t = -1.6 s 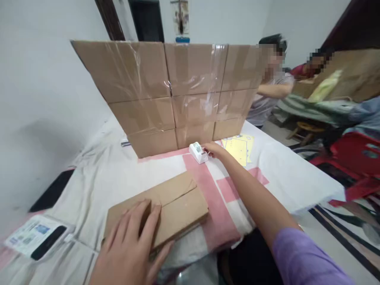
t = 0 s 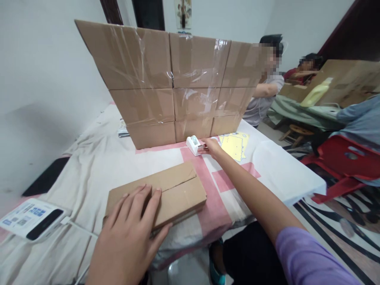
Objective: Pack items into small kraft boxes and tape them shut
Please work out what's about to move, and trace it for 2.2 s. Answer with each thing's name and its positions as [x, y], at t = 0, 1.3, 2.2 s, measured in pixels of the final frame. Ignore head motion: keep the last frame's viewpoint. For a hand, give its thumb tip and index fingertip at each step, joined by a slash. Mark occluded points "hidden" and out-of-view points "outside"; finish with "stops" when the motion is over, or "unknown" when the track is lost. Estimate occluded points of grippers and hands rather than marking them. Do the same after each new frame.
right hand: [200, 140]/[201, 142] [203, 147]/[210, 148] [205, 156]/[209, 156]

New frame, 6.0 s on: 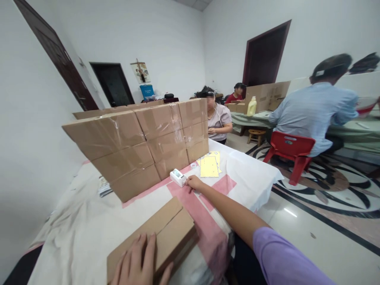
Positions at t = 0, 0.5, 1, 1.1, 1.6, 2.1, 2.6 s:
long kraft cardboard box: hidden [155, 243] [150, 251] stops
small strip of tape: [186, 182] [189, 208] [174, 200] [173, 202] [187, 215] [180, 207] [182, 213]
right hand: [185, 185]/[186, 184] [185, 208]/[177, 190] [171, 216]/[172, 201] [171, 216]/[171, 208] [176, 212]/[176, 208] [170, 203]/[170, 202] [180, 212]/[181, 216]

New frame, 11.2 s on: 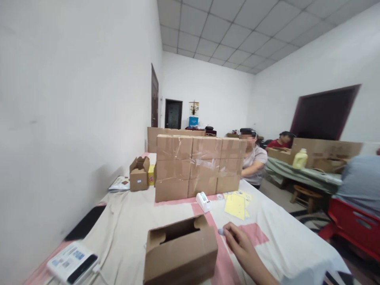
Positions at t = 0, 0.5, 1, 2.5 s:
small strip of tape: [221, 232] [226, 225] [221, 219] [209, 232]
right hand: [223, 228]/[224, 239] [227, 223]/[228, 231] [224, 222]/[220, 221] [213, 237]/[209, 234]

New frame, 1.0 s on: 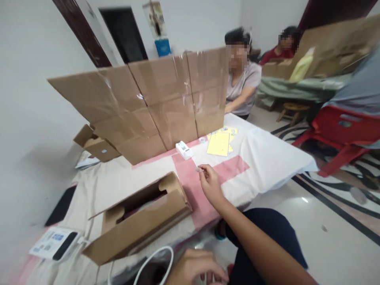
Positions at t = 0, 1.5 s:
small strip of tape: [198, 169] [183, 186]
left hand: outside [210, 254]/[210, 264]
right hand: [201, 171]/[197, 170] [188, 190]/[182, 190]

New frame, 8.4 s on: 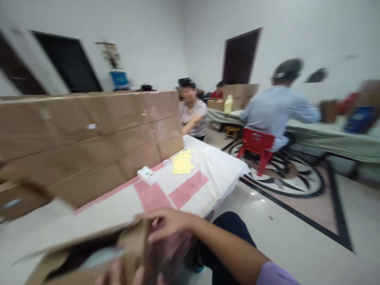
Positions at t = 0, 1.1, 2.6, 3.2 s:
long kraft cardboard box: [92, 255] [105, 253] [102, 251] [102, 252]
left hand: [181, 249]/[175, 229] [126, 232]/[128, 223] [136, 235]/[141, 218] [137, 234]/[141, 217]
right hand: [150, 244]/[137, 218] [149, 210]/[137, 214] [151, 225]/[140, 232] [155, 231]/[137, 231]

